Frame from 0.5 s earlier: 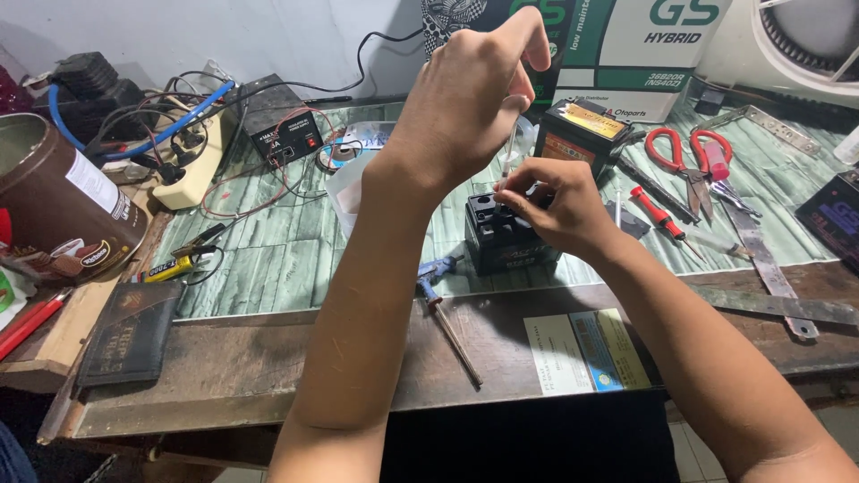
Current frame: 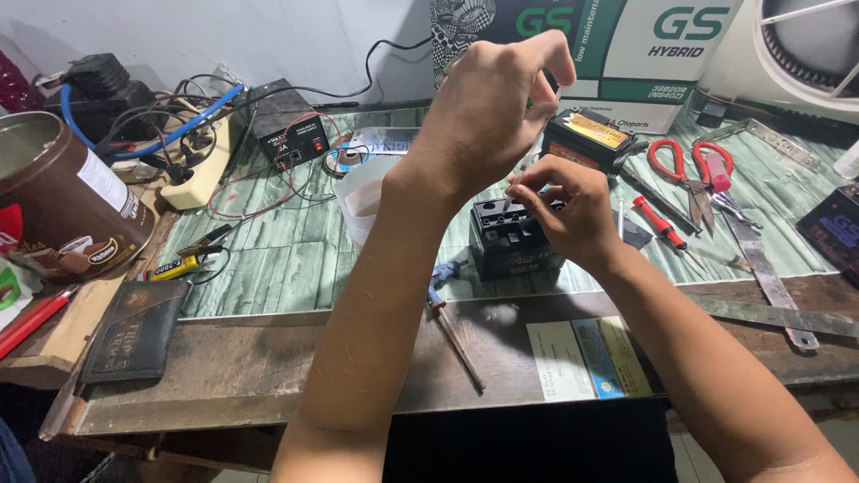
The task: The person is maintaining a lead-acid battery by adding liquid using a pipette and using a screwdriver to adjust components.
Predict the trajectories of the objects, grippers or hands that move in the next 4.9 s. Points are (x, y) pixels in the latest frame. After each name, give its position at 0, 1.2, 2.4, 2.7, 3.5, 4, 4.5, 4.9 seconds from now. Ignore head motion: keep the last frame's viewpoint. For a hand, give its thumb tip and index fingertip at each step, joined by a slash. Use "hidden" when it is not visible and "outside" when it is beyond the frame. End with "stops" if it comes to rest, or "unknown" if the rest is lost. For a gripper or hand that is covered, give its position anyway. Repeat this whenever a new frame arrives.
thin clear plastic syringe (pipette): (525, 154) (508, 174) (503, 158) (508, 155) (573, 145) (575, 148) (565, 156) (575, 167)
left hand: (545, 101)/(559, 89) (500, 127)/(531, 122) (486, 107)/(521, 83) (501, 107)/(534, 60) (594, 109)/(584, 94) (598, 113)/(585, 102) (560, 123)/(566, 122) (592, 148)/(592, 138)
right hand: (510, 188)/(516, 191) (498, 182)/(504, 188) (483, 211)/(492, 206) (485, 210)/(493, 206) (567, 151)/(574, 157) (568, 157)/(576, 164) (558, 178)/(564, 181) (567, 193)/(577, 198)

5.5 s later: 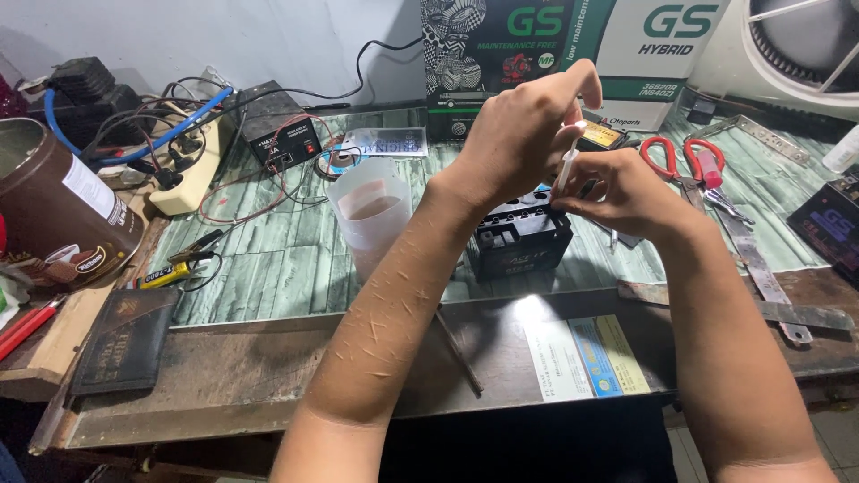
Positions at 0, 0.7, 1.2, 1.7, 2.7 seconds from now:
thin clear plastic syringe (pipette): (566, 164) (569, 155) (574, 154) (530, 118) (429, 100)
left hand: (576, 131)/(585, 106) (579, 109)/(588, 78) (571, 120)/(583, 105) outside outside
right hand: (554, 212)/(557, 200) (554, 212)/(558, 203) (565, 169)/(575, 162) (521, 113)/(548, 65) (444, 73)/(476, 45)

